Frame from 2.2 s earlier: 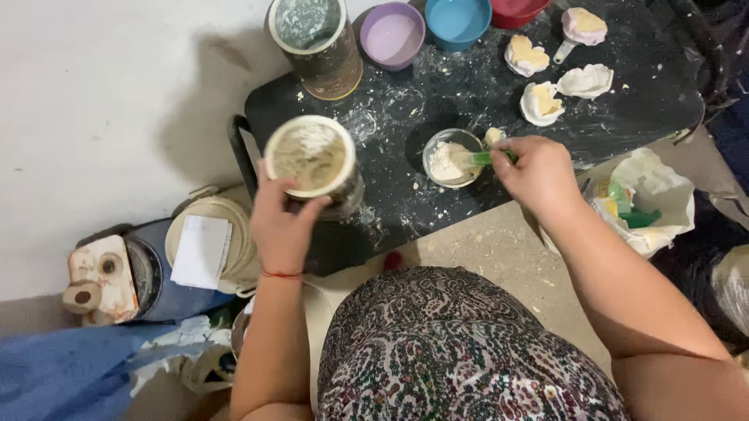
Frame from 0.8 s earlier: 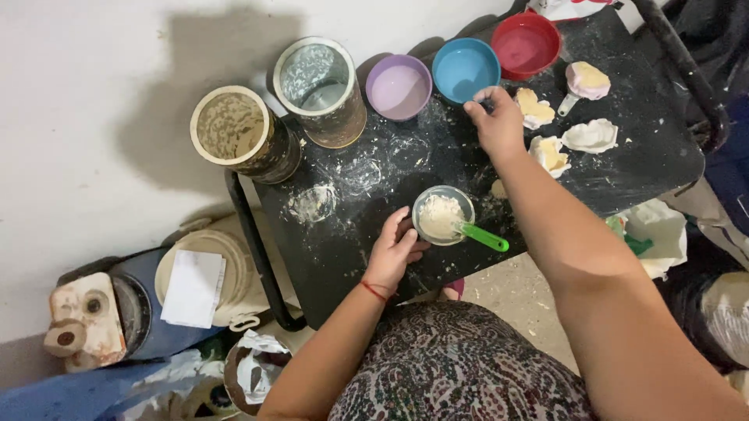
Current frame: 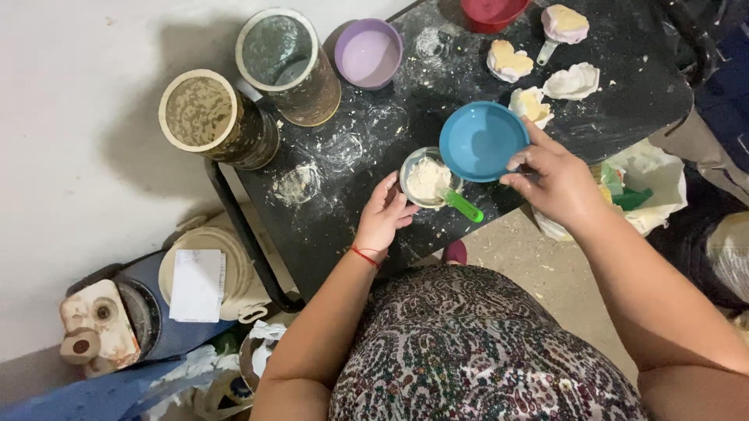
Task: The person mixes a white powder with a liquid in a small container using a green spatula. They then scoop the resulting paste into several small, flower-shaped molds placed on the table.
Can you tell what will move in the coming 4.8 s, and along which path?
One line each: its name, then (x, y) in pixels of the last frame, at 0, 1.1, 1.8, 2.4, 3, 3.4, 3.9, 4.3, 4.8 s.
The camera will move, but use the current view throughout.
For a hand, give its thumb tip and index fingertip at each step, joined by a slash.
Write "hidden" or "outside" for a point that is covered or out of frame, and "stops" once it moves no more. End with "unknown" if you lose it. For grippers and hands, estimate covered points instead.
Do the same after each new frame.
blue plastic bowl: (483, 141) (470, 150) (449, 49) (433, 34) stops
green spatula: (460, 203) (460, 203) (460, 203) (460, 203) (463, 177) (454, 199) (460, 186) (464, 170) (465, 165)
left hand: (403, 193)/(395, 172) (400, 205)/(391, 182) (380, 210)/(377, 196) (386, 215)/(378, 200) (440, 218)/(407, 149) (441, 212)/(412, 150) stops
right hand: (503, 179)/(511, 165) (493, 182)/(501, 171) (461, 81)/(470, 77) (475, 114)/(462, 85) (462, 185)/(454, 174) (445, 209)/(440, 200) (449, 197)/(445, 188) (454, 180)/(449, 178) (457, 179)/(453, 174)

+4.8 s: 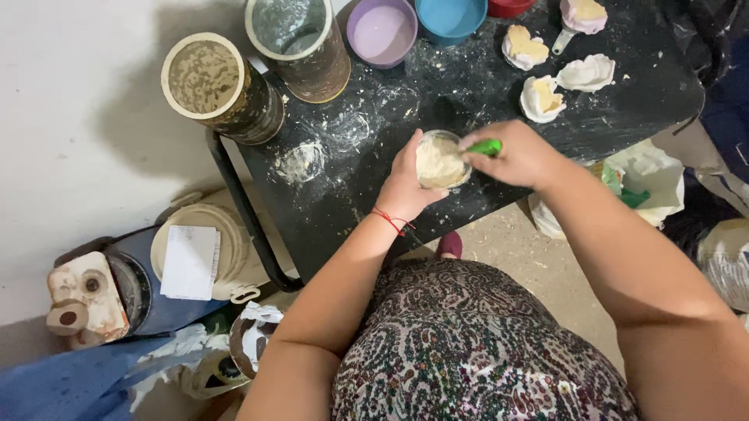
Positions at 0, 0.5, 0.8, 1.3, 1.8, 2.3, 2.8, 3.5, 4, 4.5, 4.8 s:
blue plastic bowl: (451, 12) (451, 12) (451, 12) (451, 12) (451, 12) (451, 12) (451, 12) (496, 56) (498, 126) (495, 135) (492, 135)
green spatula: (475, 149) (477, 156) (454, 148) (453, 148) (459, 144) (459, 150) (472, 181) stops
left hand: (447, 190)/(418, 131) (449, 194)/(417, 130) (449, 194)/(417, 130) (449, 192)/(418, 131) (448, 191)/(418, 131) (448, 191)/(418, 128) (450, 204)/(403, 142) (439, 239)/(400, 188) (429, 248)/(404, 193) (424, 254)/(402, 195) (424, 252)/(402, 195)
right hand: (467, 161)/(463, 157) (468, 167)/(465, 165) (442, 157)/(441, 154) (438, 156)/(438, 149) (444, 152)/(447, 147) (447, 157)/(441, 148) (483, 69)/(481, 29) (496, 105)/(515, 89) (504, 168)/(519, 151) (505, 172)/(518, 157) (507, 174)/(518, 160)

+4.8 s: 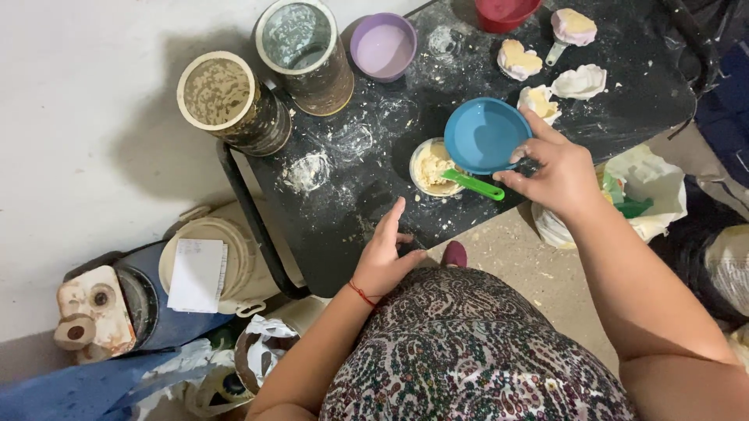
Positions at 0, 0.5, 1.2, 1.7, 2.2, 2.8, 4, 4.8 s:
blue plastic bowl: (487, 136) (486, 137) (488, 133) (466, 54) (446, 29) stops
green spatula: (472, 184) (472, 184) (472, 184) (472, 184) (472, 184) (470, 160) (483, 153) (443, 162)
small clear mixing cup: (440, 167) (440, 167) (440, 167) (440, 167) (440, 167) (443, 162) (445, 166) (444, 187)
left hand: (425, 251)/(403, 197) (425, 251)/(403, 197) (426, 253)/(400, 199) (414, 253)/(381, 204) (409, 243)/(377, 203) (451, 199)/(419, 137) (453, 206)/(417, 139) (419, 172)/(431, 154)
right hand: (503, 174)/(514, 160) (505, 174)/(514, 160) (506, 167)/(515, 153) (468, 85)/(487, 77) (457, 69)/(474, 50) (463, 167)/(461, 157) (490, 134)/(486, 137) (465, 139)/(476, 150)

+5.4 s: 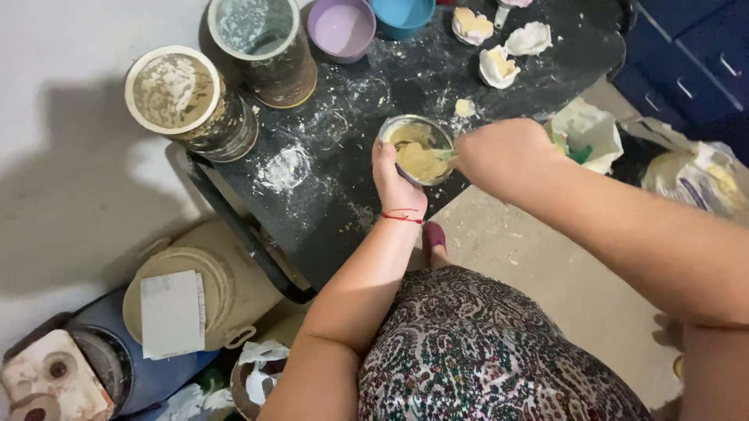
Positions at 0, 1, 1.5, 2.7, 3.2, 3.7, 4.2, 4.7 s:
green spatula: (446, 156) (498, 128) (522, 115) (495, 84) (486, 95) (477, 104) (513, 92) (520, 103)
small clear mixing cup: (417, 150) (478, 139) (487, 139) (471, 112) (469, 102) (453, 100) (476, 107) (484, 99)
left hand: (389, 144)/(387, 129) (448, 127)/(448, 114) (450, 130)/(461, 115) (440, 90)/(453, 80) (444, 76)/(452, 72) (423, 79)/(432, 72) (445, 79)/(458, 75) (456, 69)/(463, 68)
right hand: (473, 152)/(489, 165) (525, 142)/(534, 152) (554, 100)/(562, 109) (520, 76)/(525, 85) (509, 101)/(509, 110) (507, 102)/(509, 110) (529, 97)/(528, 93) (552, 109)/(552, 104)

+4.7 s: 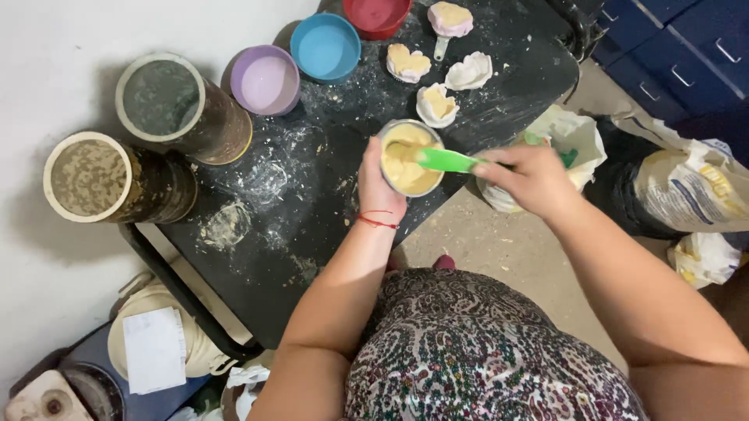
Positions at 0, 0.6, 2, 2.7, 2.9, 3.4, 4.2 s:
green spatula: (447, 160) (427, 169) (437, 149) (432, 175) (442, 150) (479, 162) (469, 175)
small clear mixing cup: (410, 158) (438, 178) (429, 167) (410, 162) (420, 161) (423, 167) (411, 177)
left hand: (375, 132)/(388, 125) (404, 137)/(432, 139) (397, 154)/(405, 131) (382, 150)/(384, 131) (389, 149)/(396, 129) (383, 148)/(399, 136) (381, 163)/(391, 143)
right hand: (478, 169)/(479, 161) (449, 160)/(450, 154) (465, 142)/(475, 149) (461, 179)/(467, 184) (469, 151)/(475, 156) (511, 164)/(492, 163) (487, 184)/(481, 185)

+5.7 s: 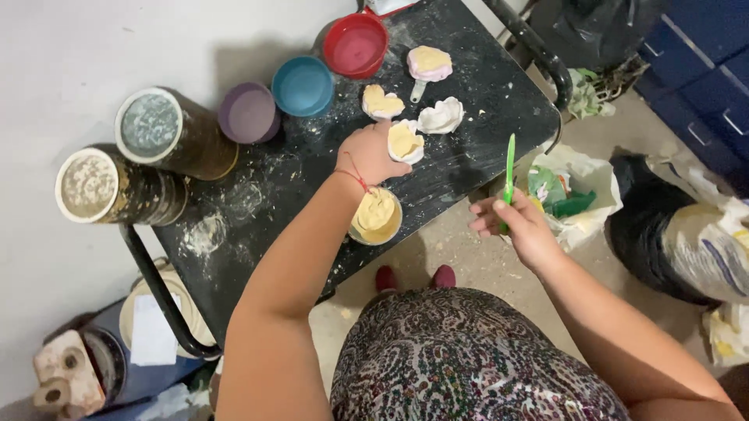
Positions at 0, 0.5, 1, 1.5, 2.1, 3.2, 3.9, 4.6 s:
green spatula: (509, 184) (478, 168) (399, 213) (387, 240) (413, 222) (358, 262) (387, 241) (396, 244)
white flower-shaped mold with yellow paste: (405, 143) (393, 216) (287, 243) (314, 232) (301, 238) (322, 233) (307, 240) (319, 229)
left hand: (411, 170)/(388, 130) (407, 241)/(390, 166) (316, 265)/(288, 213) (340, 248)/(320, 213) (332, 256)/(293, 207) (354, 252)/(318, 203) (338, 256)/(299, 206) (342, 244)/(321, 212)
right hand: (498, 201)/(485, 203) (489, 193)/(461, 205) (412, 230)/(428, 217) (382, 247)/(384, 236) (442, 219)/(428, 215) (360, 277)/(363, 262) (402, 260)/(407, 243) (411, 247)/(405, 239)

